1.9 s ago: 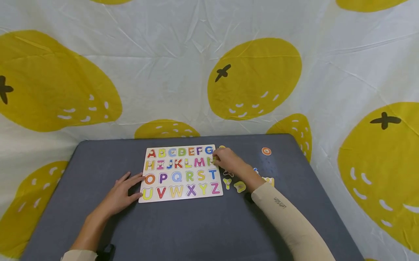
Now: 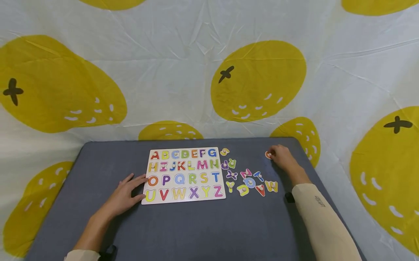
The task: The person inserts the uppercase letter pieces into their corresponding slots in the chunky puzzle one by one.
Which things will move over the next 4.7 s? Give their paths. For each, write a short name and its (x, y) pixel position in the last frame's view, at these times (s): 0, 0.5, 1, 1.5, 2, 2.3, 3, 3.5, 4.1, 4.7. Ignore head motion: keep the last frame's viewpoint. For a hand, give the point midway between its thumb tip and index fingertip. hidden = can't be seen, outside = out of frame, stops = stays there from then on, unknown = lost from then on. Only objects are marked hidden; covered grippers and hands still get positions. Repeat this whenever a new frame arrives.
orange letter O piece: (269, 154) (263, 156) (242, 157) (209, 167) (176, 175) (166, 176) (151, 181) stops
right hand: (275, 155) (269, 156) (246, 158) (212, 167) (179, 174) (170, 177) (155, 181) (154, 179) (176, 166) (213, 160)

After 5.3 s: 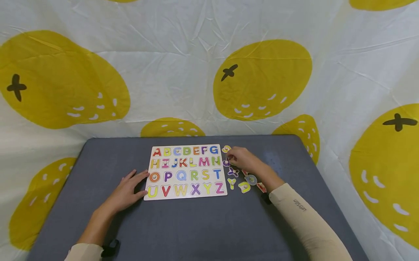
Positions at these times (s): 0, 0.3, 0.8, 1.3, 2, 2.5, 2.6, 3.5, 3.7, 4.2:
purple letter P piece: (227, 162) (226, 163) (226, 163) (221, 164) (197, 171) (175, 175) (173, 175) (167, 177) stops
right hand: (231, 160) (229, 163) (229, 163) (225, 164) (202, 173) (181, 176) (178, 176) (169, 174) (170, 175) (176, 175)

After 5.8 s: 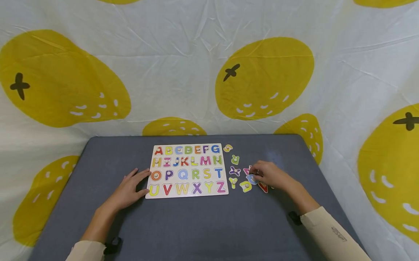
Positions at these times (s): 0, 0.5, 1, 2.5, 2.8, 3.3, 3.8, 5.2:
light blue letter Q piece: (252, 179) (252, 179) (252, 179) (223, 170) (211, 170) (194, 173) (183, 175) (183, 175)
right hand: (257, 177) (257, 181) (258, 180) (227, 171) (215, 172) (197, 174) (187, 175) (205, 166)

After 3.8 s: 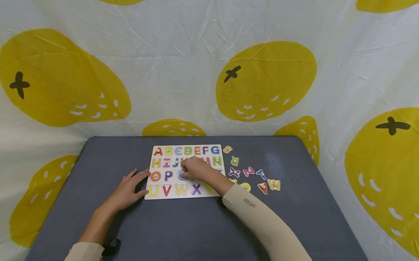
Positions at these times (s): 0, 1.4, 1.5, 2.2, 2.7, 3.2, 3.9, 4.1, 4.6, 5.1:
green letter R piece: (234, 161) (234, 161) (234, 161) (234, 161) (235, 163) (235, 163) (231, 164) (228, 166) (215, 170) (198, 175)
right hand: (187, 175) (205, 165) (210, 164) (237, 159) (238, 163) (237, 164) (235, 164) (231, 166) (219, 170) (205, 175)

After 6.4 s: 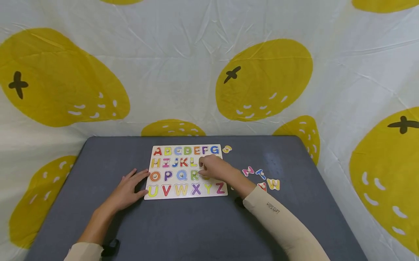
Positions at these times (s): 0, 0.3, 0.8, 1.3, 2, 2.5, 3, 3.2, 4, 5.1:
yellow letter S piece: (227, 149) (227, 149) (227, 149) (227, 149) (226, 150) (226, 151) (228, 151) (227, 153) (220, 166) (206, 175)
right hand: (204, 172) (216, 167) (244, 163) (245, 154) (230, 149) (230, 150) (232, 151) (232, 153) (224, 166) (210, 177)

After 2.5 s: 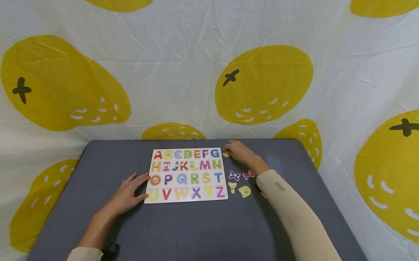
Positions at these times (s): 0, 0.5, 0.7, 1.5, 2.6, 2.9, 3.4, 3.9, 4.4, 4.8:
yellow letter S piece: (227, 154) (228, 154) (227, 156) (219, 169) (206, 178) stops
right hand: (230, 153) (232, 153) (232, 155) (224, 168) (210, 179) (210, 179) (218, 176) (240, 169) (260, 171) (266, 178)

